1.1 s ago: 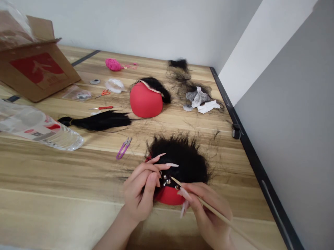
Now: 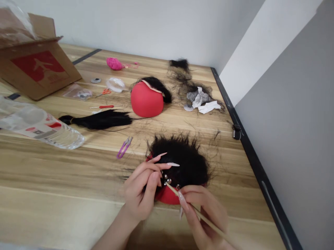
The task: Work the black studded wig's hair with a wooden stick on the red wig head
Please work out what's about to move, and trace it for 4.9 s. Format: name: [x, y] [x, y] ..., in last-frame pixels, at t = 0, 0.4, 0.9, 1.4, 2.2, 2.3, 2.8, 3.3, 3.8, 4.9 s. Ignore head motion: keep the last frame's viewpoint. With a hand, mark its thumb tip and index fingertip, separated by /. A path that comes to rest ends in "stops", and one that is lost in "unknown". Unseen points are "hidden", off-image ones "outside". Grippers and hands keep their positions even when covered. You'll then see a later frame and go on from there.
thin wooden stick: [204, 218] [200, 214] [207, 212] [216, 211] [211, 212] stops
right hand: [184, 203]/[182, 206] [183, 201]/[177, 198] [189, 196]/[184, 194] [189, 194]/[185, 191] [186, 194]/[183, 195] [187, 195]/[183, 194] [187, 195]/[184, 195] [187, 195]/[182, 193] [187, 195]/[182, 195] [190, 198]/[183, 196]

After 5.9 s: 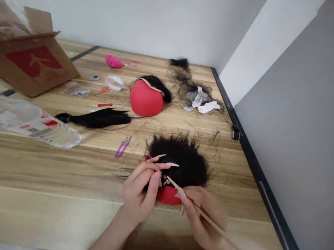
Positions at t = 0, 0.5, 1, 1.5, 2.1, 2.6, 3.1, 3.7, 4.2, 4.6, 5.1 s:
thin wooden stick: [202, 214] [201, 214] [199, 215] [198, 215] [202, 215] [214, 211] [233, 208] [214, 213] [210, 214] [215, 216] [210, 213]
right hand: [185, 199]/[179, 199] [184, 199]/[179, 199] [185, 201]/[178, 199] [184, 201]/[178, 200] [183, 200]/[178, 198] [185, 193]/[180, 193] [193, 192]/[189, 205] [188, 193]/[185, 199] [187, 195]/[183, 201] [187, 200]/[182, 203] [187, 195]/[184, 202]

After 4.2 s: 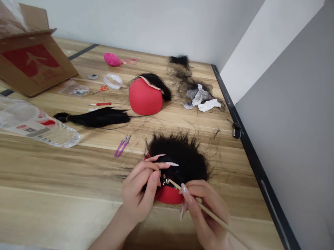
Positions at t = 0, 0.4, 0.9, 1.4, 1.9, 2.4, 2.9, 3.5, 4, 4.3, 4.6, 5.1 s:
thin wooden stick: [210, 214] [214, 217] [210, 213] [211, 214] [204, 213] [197, 214] stops
right hand: [187, 195]/[182, 201] [187, 199]/[182, 203] [187, 195]/[183, 202] [188, 194]/[182, 196] [185, 197]/[181, 202] [180, 203]/[178, 204] [178, 204]/[175, 201] [180, 205]/[177, 204] stops

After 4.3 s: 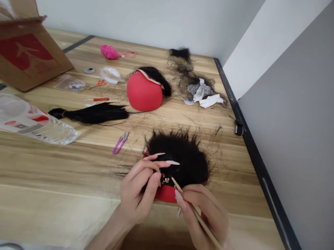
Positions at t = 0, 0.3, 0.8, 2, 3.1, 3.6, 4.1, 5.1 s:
thin wooden stick: [197, 215] [197, 215] [197, 215] [199, 215] [208, 213] [208, 214] [200, 215] [199, 215]
left hand: [153, 173]/[162, 189] [153, 173]/[162, 188] [153, 173]/[162, 189] [153, 173]/[161, 190] [150, 190]/[154, 187] [162, 178]/[163, 189] stops
right hand: [180, 203]/[178, 204] [179, 203]/[176, 206] [179, 204]/[176, 205] [178, 200]/[176, 200] [189, 201]/[182, 200] [188, 204]/[182, 206] [182, 204]/[177, 207] [181, 204]/[176, 205]

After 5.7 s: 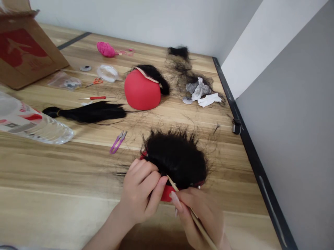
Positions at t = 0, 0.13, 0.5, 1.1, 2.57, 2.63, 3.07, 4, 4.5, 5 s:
left hand: [160, 176]/[161, 188] [160, 176]/[161, 188] [158, 177]/[161, 189] [160, 177]/[161, 189] [161, 176]/[161, 189] [161, 176]/[161, 189] [162, 176]/[160, 189] [162, 175]/[161, 189] [160, 176]/[161, 191] [160, 177]/[159, 195]

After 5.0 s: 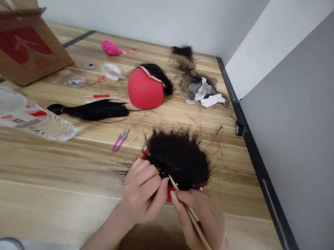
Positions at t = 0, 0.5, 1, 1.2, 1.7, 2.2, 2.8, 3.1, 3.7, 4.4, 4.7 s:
thin wooden stick: [190, 213] [195, 214] [220, 209] [226, 210] [228, 197] [224, 192] [227, 196] [228, 198] [226, 196] [227, 194] [223, 191]
left hand: [162, 177]/[161, 195] [163, 177]/[161, 194] [158, 177]/[161, 187] [159, 176]/[162, 186] [168, 180]/[167, 188] [163, 180]/[160, 194] [175, 214]/[165, 233] [175, 210]/[168, 226] [180, 213]/[169, 229] [181, 212]/[170, 230] [181, 213]/[172, 230]
right hand: [180, 203]/[175, 199] [181, 199]/[178, 187] [193, 189]/[186, 191] [204, 190]/[188, 188] [216, 180]/[194, 183] [216, 179]/[196, 181] [212, 183]/[198, 179] [211, 184]/[197, 181] [210, 182]/[196, 184] [210, 181]/[198, 181] [209, 180]/[198, 181]

